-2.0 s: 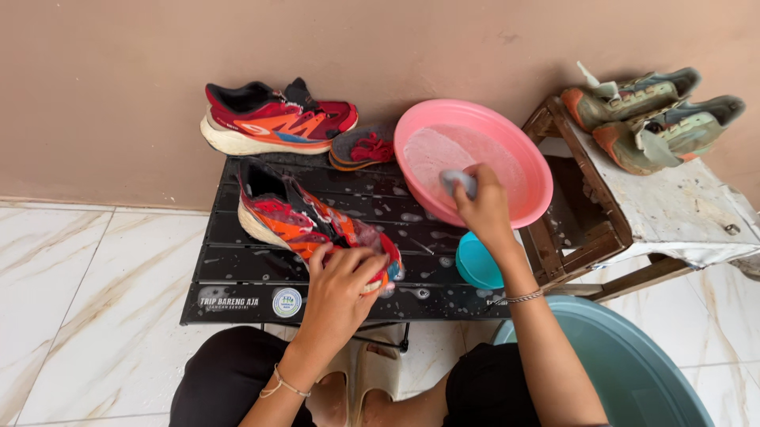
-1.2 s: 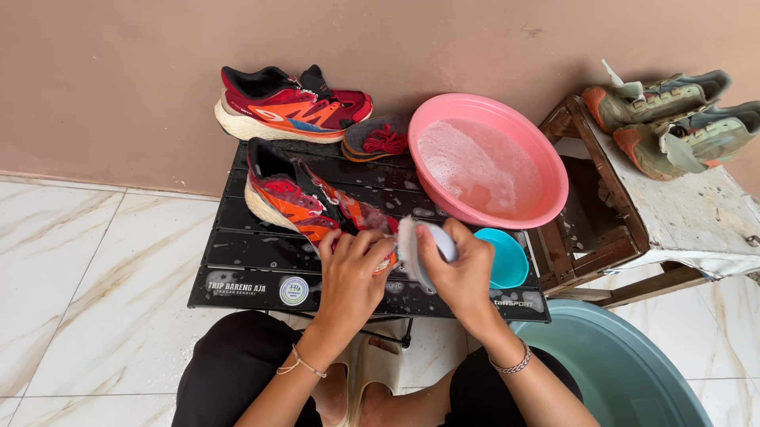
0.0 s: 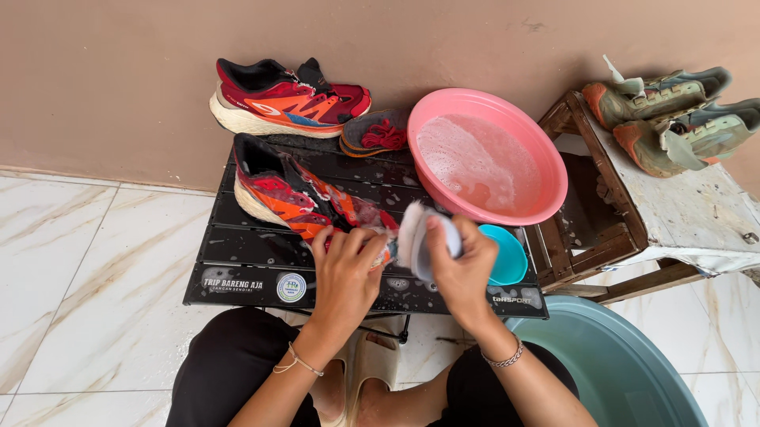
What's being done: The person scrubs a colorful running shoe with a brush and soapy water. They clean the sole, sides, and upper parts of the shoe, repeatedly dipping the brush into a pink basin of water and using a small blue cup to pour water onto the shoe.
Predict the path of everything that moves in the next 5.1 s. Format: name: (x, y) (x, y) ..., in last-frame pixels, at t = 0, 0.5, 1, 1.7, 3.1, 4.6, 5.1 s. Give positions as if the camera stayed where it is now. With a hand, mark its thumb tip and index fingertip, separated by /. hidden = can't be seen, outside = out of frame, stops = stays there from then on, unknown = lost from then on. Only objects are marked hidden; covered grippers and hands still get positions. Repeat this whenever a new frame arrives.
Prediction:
red and orange running shoe: (309, 203) (309, 202) (306, 200) (308, 204) (361, 226) (362, 233) (361, 235)
white scrub brush: (425, 240) (419, 235) (409, 255) (419, 243) (371, 264) (388, 253) (383, 248)
left hand: (377, 263)/(389, 241) (381, 256)/(391, 241) (372, 257)/(382, 240) (378, 252)/(380, 237) (306, 251)/(314, 241) (308, 257)/(322, 244) (309, 254)/(329, 244)
right hand: (435, 222)/(440, 250) (423, 220)/(432, 246) (409, 234)/(424, 262) (416, 232)/(430, 252) (355, 287)/(378, 299) (367, 254)/(385, 270) (357, 252)/(388, 276)

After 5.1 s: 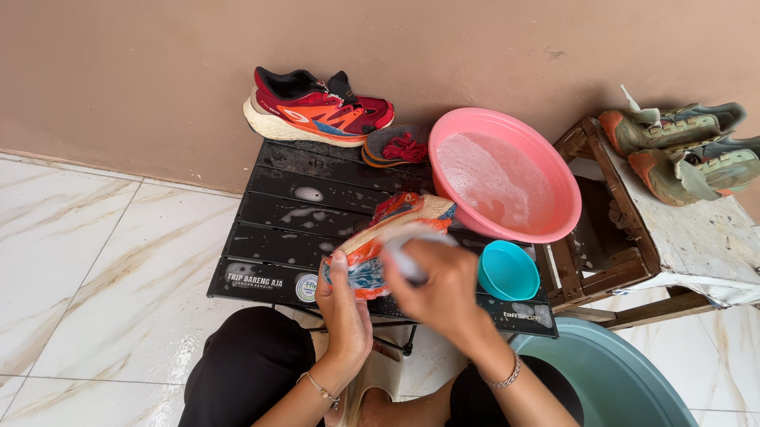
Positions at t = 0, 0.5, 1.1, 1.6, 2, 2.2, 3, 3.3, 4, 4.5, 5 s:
red and orange running shoe: (385, 240) (384, 241) (383, 237) (389, 242) (390, 251) (385, 249) (382, 244) (379, 242) (376, 239) (370, 232) (378, 235)
white scrub brush: (411, 251) (404, 254) (488, 240) (471, 236) (436, 234) (421, 242) (422, 237) (427, 230) (409, 255) (409, 254) (495, 212)
left hand: (336, 255)/(354, 247) (326, 256)/(338, 250) (315, 260)/(320, 238) (364, 252)/(340, 243) (365, 252)/(340, 256) (356, 247)/(333, 252) (351, 241)/(337, 251) (349, 245)/(337, 251) (339, 241)/(327, 250) (355, 245)/(348, 210) (388, 256)/(360, 231)
right hand: (386, 254)/(413, 279) (389, 264)/(397, 270) (477, 237)/(491, 239) (461, 238)/(464, 227) (415, 248)/(415, 244) (404, 255)/(404, 254) (401, 255)/(403, 255) (407, 246)/(410, 246) (387, 278)/(395, 278) (393, 267)/(400, 270) (488, 212)/(495, 211)

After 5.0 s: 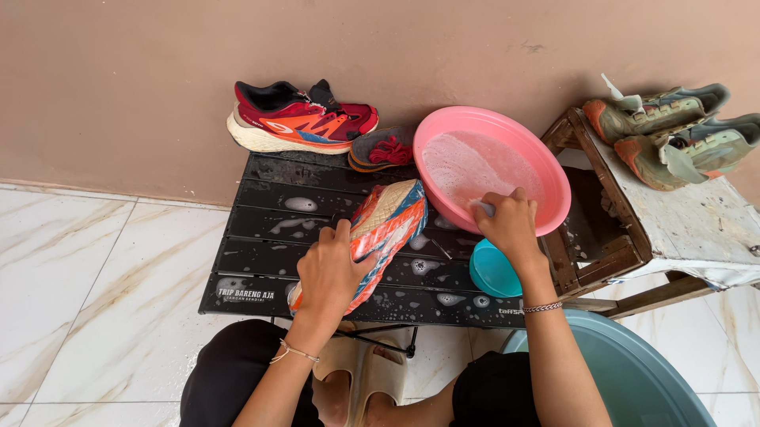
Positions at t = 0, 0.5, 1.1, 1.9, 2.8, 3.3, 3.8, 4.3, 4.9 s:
red and orange running shoe: (366, 241) (364, 245) (359, 246) (360, 249) (352, 252) (356, 247) (342, 245) (329, 240) (332, 248)
white scrub brush: (482, 210) (431, 225) (422, 243) (390, 265) (426, 237) (412, 265) (439, 235) (491, 259) (437, 233)
left hand: (377, 261)/(348, 238) (372, 271)/(359, 239) (364, 282)/(361, 248) (361, 284)/(363, 258) (353, 293)/(359, 267) (342, 288)/(358, 264) (330, 286)/(346, 261) (381, 274)/(358, 215) (387, 264)/(372, 223)
right hand: (476, 210)/(483, 209) (418, 236)/(426, 239) (411, 254)/(421, 256) (375, 288)/(388, 290) (417, 240)/(426, 243) (396, 274)/(404, 275) (427, 237)/(432, 241) (481, 261)/(486, 265) (425, 237)/(436, 239)

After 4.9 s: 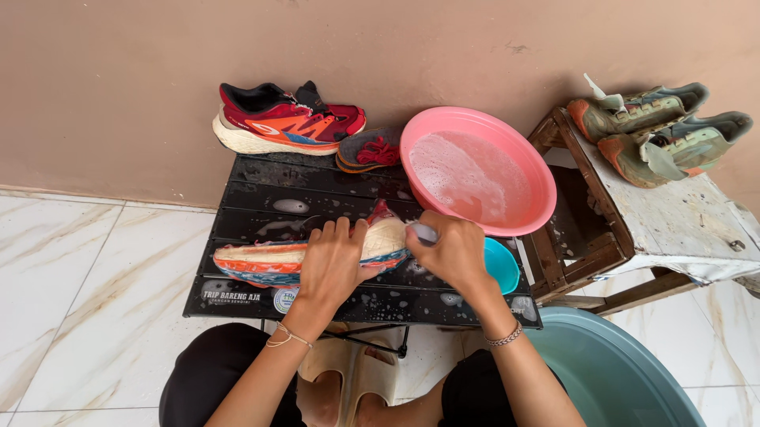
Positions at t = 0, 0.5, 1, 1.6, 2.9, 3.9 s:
red and orange running shoe: (318, 249) (328, 238) (362, 217) (364, 231) (349, 210) (335, 225)
white scrub brush: (422, 232) (424, 249) (438, 242) (454, 233) (489, 195) (369, 245)
left hand: (375, 264)/(358, 224) (370, 277)/(376, 234) (379, 256)/(371, 231) (370, 273)/(398, 230) (371, 254)/(308, 214) (348, 279)/(289, 222)
right hand: (410, 236)/(421, 238) (406, 258)/(414, 262) (438, 198)/(424, 220) (452, 226)/(458, 236) (471, 203)/(479, 201) (348, 254)/(367, 262)

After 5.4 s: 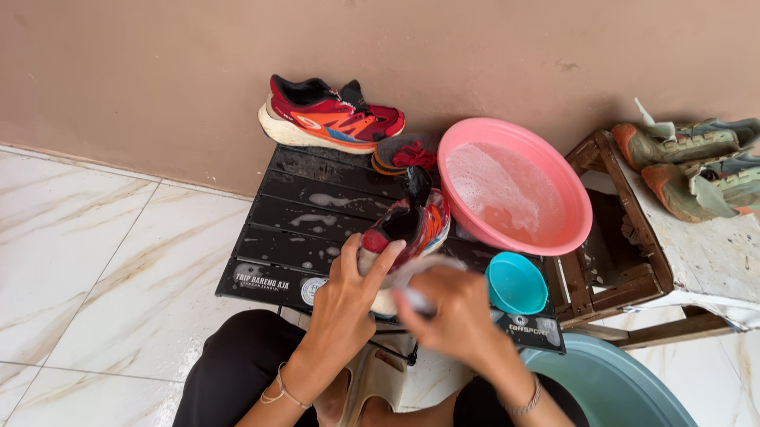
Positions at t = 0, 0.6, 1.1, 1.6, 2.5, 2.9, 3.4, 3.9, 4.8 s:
red and orange running shoe: (401, 240) (395, 239) (388, 235) (391, 236) (410, 247) (414, 252) (411, 251) (384, 239) (355, 230)
white scrub brush: (418, 282) (433, 248) (403, 270) (420, 253) (462, 290) (462, 290) (462, 290) (462, 290) hidden
small blue cup: (517, 283) (517, 283) (517, 283) (517, 283) (506, 287) (514, 272) (496, 256) (454, 225) (444, 225)
left hand: (349, 305)/(398, 244) (358, 313)/(377, 239) (383, 301)/(352, 237) (374, 300)/(350, 246) (410, 319)/(397, 286) (424, 306)/(407, 283) (427, 314)/(401, 291) (382, 259)/(364, 241) (331, 230)/(344, 253)
right hand: (398, 288)/(408, 300) (415, 253)/(419, 253) (384, 287)/(405, 298) (399, 255)/(412, 268) (501, 260)/(497, 268) (505, 291)/(500, 287) (490, 292)/(480, 288) (461, 263)/(445, 259) (447, 267)/(434, 259)

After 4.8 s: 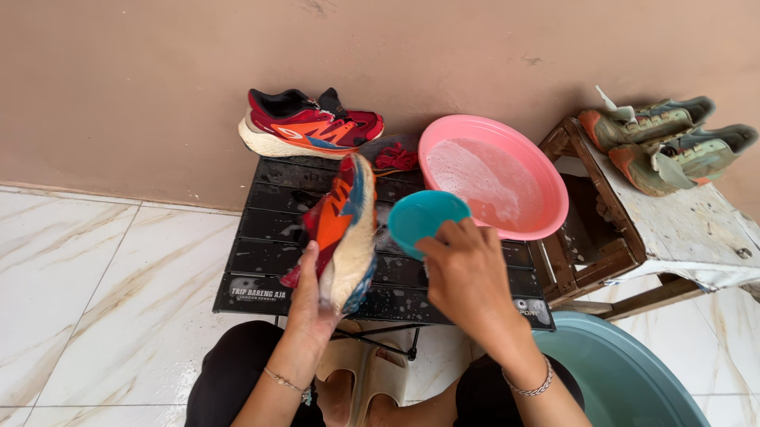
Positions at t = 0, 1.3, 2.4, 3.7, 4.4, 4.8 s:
red and orange running shoe: (342, 235) (373, 239) (365, 239) stops
white scrub brush: hidden (436, 273) (400, 250) (396, 268) (394, 262) (382, 282)
small blue cup: (427, 222) (509, 271) stops
left hand: (319, 237)/(333, 258) (351, 235)/(332, 236) (338, 230)/(322, 235) (337, 233)/(323, 239) (328, 239)/(320, 242) (338, 235)/(321, 245)
right hand: (434, 261)/(421, 255) (439, 263)/(443, 258) (387, 272)/(400, 274) (388, 293)/(403, 290) (375, 284)/(386, 287) (371, 312)/(384, 315)

